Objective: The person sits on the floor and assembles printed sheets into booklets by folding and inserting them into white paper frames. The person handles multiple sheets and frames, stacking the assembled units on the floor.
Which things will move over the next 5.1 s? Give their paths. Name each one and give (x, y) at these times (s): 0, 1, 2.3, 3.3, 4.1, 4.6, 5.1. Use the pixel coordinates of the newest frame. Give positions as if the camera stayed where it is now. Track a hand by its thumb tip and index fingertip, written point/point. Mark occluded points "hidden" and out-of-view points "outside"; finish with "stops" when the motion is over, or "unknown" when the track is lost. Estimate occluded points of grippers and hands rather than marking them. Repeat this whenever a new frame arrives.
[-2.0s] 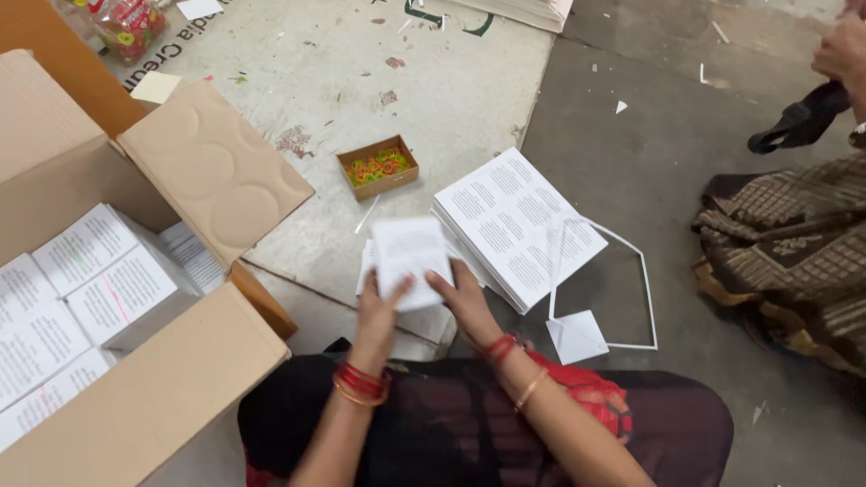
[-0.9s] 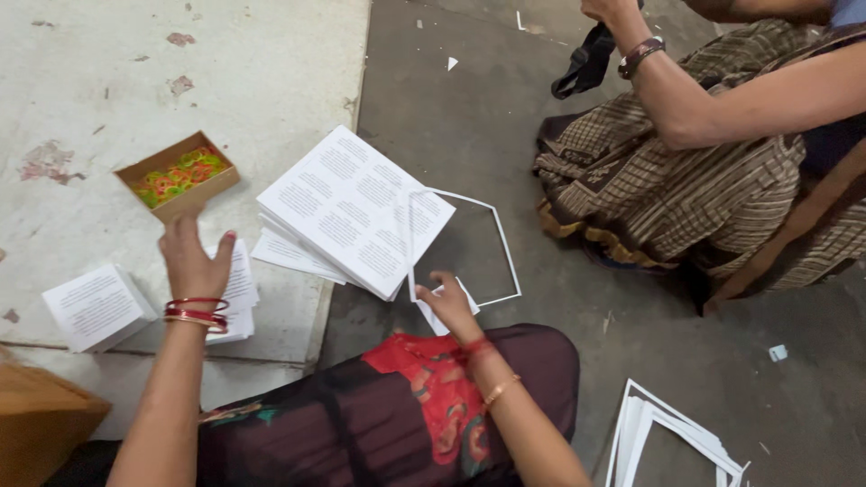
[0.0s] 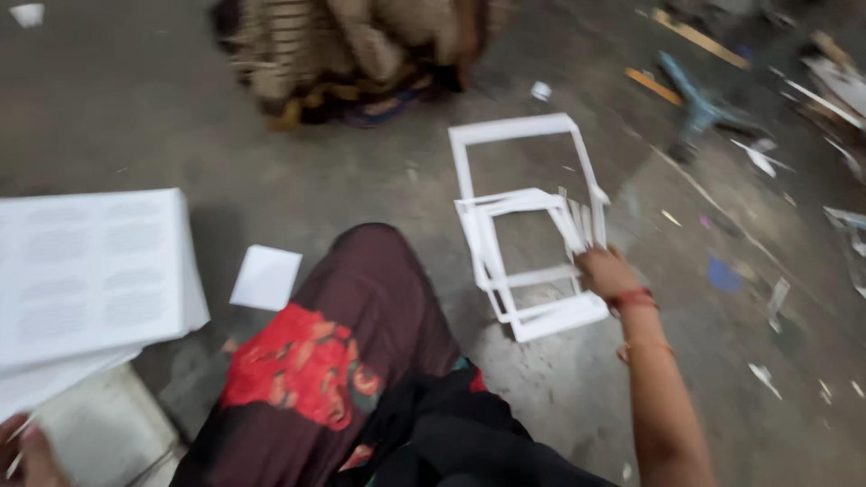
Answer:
small blank white card: (265, 277) (248, 251) hidden hidden hidden hidden hidden
batch of die-cut printed sheets: (84, 275) (84, 275) (21, 254) (60, 244) (128, 254) (130, 259) (142, 245)
right hand: (578, 269)/(568, 259) (253, 284)/(236, 233) (143, 247)/(156, 207) (193, 220)/(206, 224) (192, 186)/(224, 208) (205, 207)/(195, 219) (260, 185)/(237, 194)

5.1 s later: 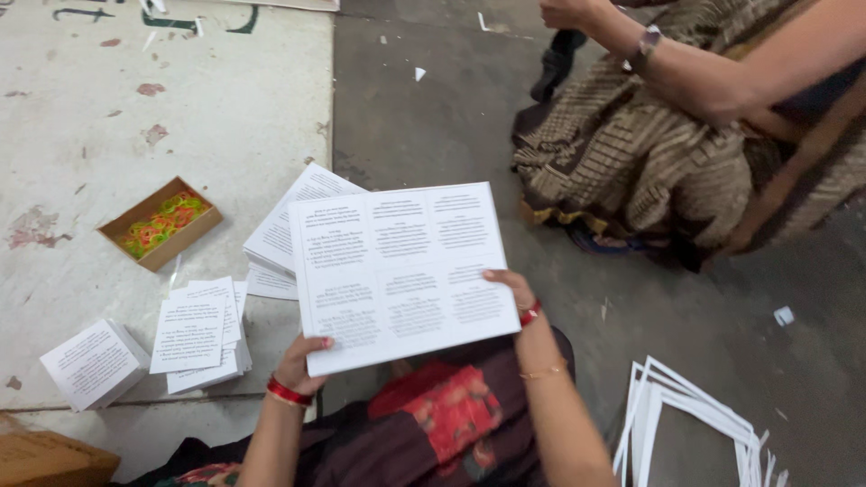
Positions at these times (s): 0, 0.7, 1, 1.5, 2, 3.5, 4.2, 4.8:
batch of die-cut printed sheets: (403, 276) (493, 457) (488, 461) (492, 467) (493, 473) (483, 470) (491, 462) (489, 458)
block of printed cards: hidden hidden hidden hidden hidden (418, 456) (417, 446) (412, 438)
left hand: (330, 345)/(349, 313) (402, 444)/(431, 427) (417, 428)/(432, 400) (416, 440)/(430, 418) (412, 468)/(442, 432) (402, 467)/(436, 411) (402, 450)/(432, 409) (398, 414)/(422, 386)
right hand: (486, 276)/(464, 270) (591, 485)/(559, 452) (585, 417)/(588, 405) (465, 357)/(480, 375) (472, 356)/(487, 384) (466, 376)/(453, 384) (451, 358)/(461, 373) (530, 442)/(511, 398)

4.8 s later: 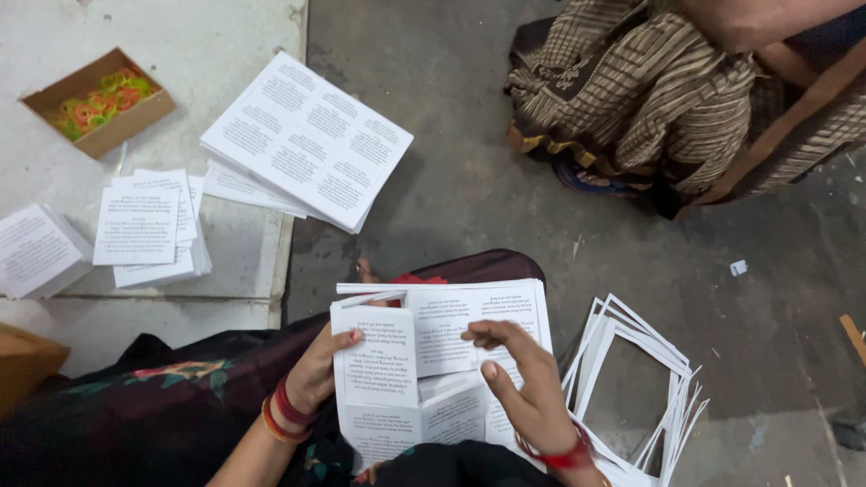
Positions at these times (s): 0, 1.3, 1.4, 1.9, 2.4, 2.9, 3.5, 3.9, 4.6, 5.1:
batch of die-cut printed sheets: (447, 379) (455, 372) (455, 372) (456, 369) (457, 367) (459, 350) (461, 327) (461, 309) (447, 363) (450, 357)
block of printed cards: (374, 356) (388, 354) (388, 351) (385, 353) (426, 331) (439, 326) (20, 175) (27, 221) outside outside
left hand: (361, 332)/(388, 308) (335, 299)/(371, 293) (349, 315)/(365, 296) (332, 302)/(359, 308) (326, 314)/(338, 298) (426, 342)/(387, 294) outside outside (336, 383)/(328, 376) (350, 350)/(347, 360)
right hand: (488, 366)/(474, 326) (394, 353)/(395, 331) (395, 350)/(395, 330) (393, 367)/(397, 343) (449, 342)/(454, 314) (450, 336)/(451, 296) (457, 310)/(461, 277) (460, 305)/(465, 278) (378, 356)/(376, 331) (356, 392)/(383, 368)

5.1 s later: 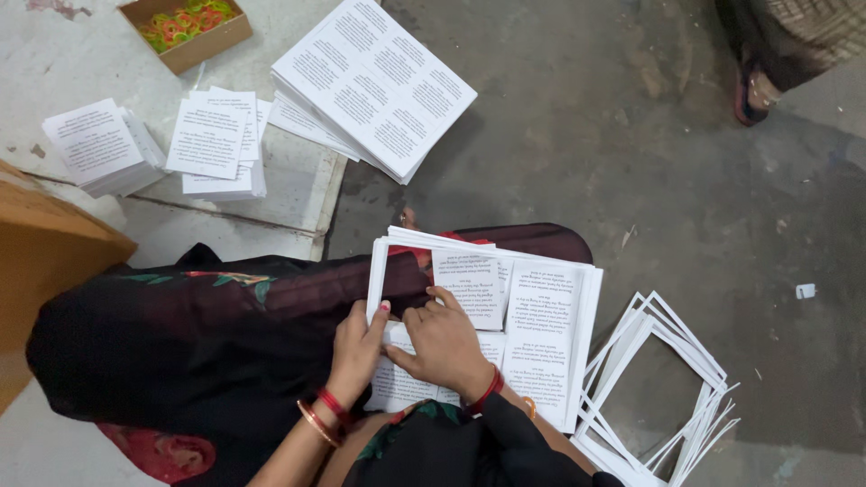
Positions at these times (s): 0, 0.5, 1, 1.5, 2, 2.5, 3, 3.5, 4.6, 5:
batch of die-cut printed sheets: (480, 334) (477, 336) (479, 337) (477, 336) (474, 331) (474, 332) (477, 327) (487, 326) (487, 317) (473, 329)
block of printed cards: hidden (400, 373) (401, 373) (407, 372) (388, 378) (394, 413) (396, 413) (315, 294) (88, 123) (155, 149)
left hand: (385, 308)/(380, 318) (379, 306)/(378, 315) (377, 343)/(350, 310) (411, 391)/(406, 350) (390, 395)/(393, 357) (387, 422)/(386, 397) (393, 420)/(406, 386) (292, 298)/(302, 279) (89, 92)/(33, 81) (399, 284)/(401, 284)
right hand: (385, 348)/(414, 331) (384, 369)/(408, 339) (388, 369)/(407, 339) (432, 339)/(414, 316) (419, 321)/(406, 334) (427, 311)/(411, 330) (424, 310)/(417, 335) (418, 315)/(413, 332) (419, 327)/(418, 333) (406, 333)/(404, 335)

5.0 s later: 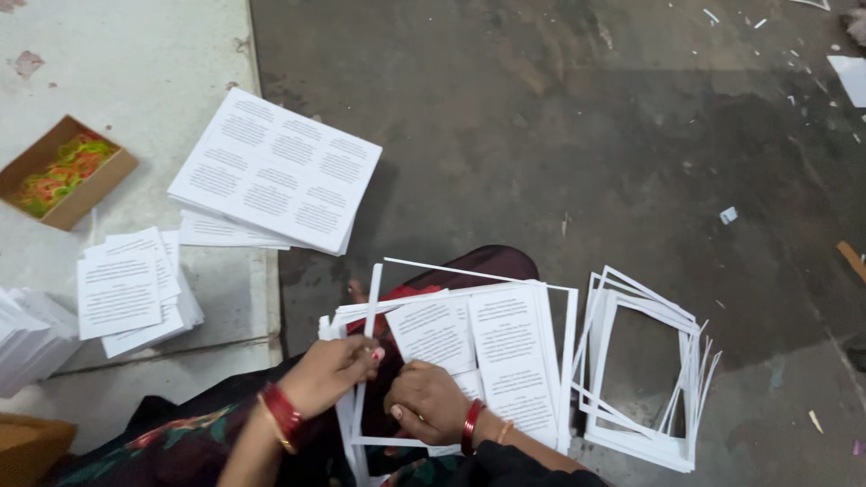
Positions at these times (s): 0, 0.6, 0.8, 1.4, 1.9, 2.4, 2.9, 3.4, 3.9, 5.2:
batch of die-cut printed sheets: (460, 372) (455, 371) (452, 371) (460, 376) (463, 375) (464, 370) (463, 370) (464, 372) (481, 377) (478, 328)
block of printed cards: (430, 335) (435, 339) (437, 339) (452, 354) (451, 351) (452, 342) (452, 339) (448, 343) (411, 350) outside
left hand: (374, 355)/(376, 352) (434, 331)/(414, 305) (443, 315)/(432, 299) (460, 332)/(437, 313) (461, 333)/(435, 319) (467, 336)/(436, 313) (462, 330)/(437, 305) (454, 339)/(432, 311) (392, 348)/(371, 316) outside
right hand: (397, 407)/(395, 408) (522, 284)/(531, 271) (518, 292)/(526, 276) (425, 327)/(427, 297) (413, 311)/(409, 300) (409, 303)/(408, 292) (415, 282)/(422, 289) (437, 289)/(442, 285) (436, 280)/(441, 275) (452, 261)/(452, 257)

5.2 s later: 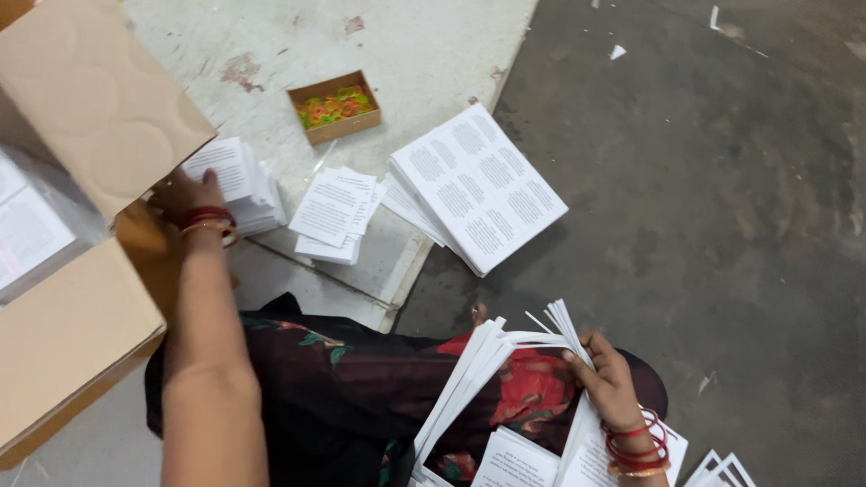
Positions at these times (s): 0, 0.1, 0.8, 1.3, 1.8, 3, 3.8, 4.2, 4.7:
batch of die-cut printed sheets: (555, 433) (552, 440) (519, 477) (505, 457) (502, 456) (515, 453) (517, 454) (514, 458) (500, 470)
block of printed cards: hidden hidden (593, 466) (596, 465) (577, 455) (549, 447) (559, 448) (546, 462) (516, 474)
left hand: (213, 165)/(166, 151) (226, 164)/(167, 139) (572, 464)/(563, 412) (595, 452)/(583, 407) (589, 449)/(575, 421) (556, 455)/(551, 425) (572, 457)/(562, 417) (552, 472)/(546, 435) outside/(525, 458)
right hand: (566, 354)/(567, 350) (565, 357)/(563, 348) (623, 405)/(625, 371) (621, 472)/(620, 453) (613, 437)/(654, 419) (595, 369)/(609, 350) (611, 433)/(612, 427) (633, 422)/(632, 423) (652, 448)/(642, 419)

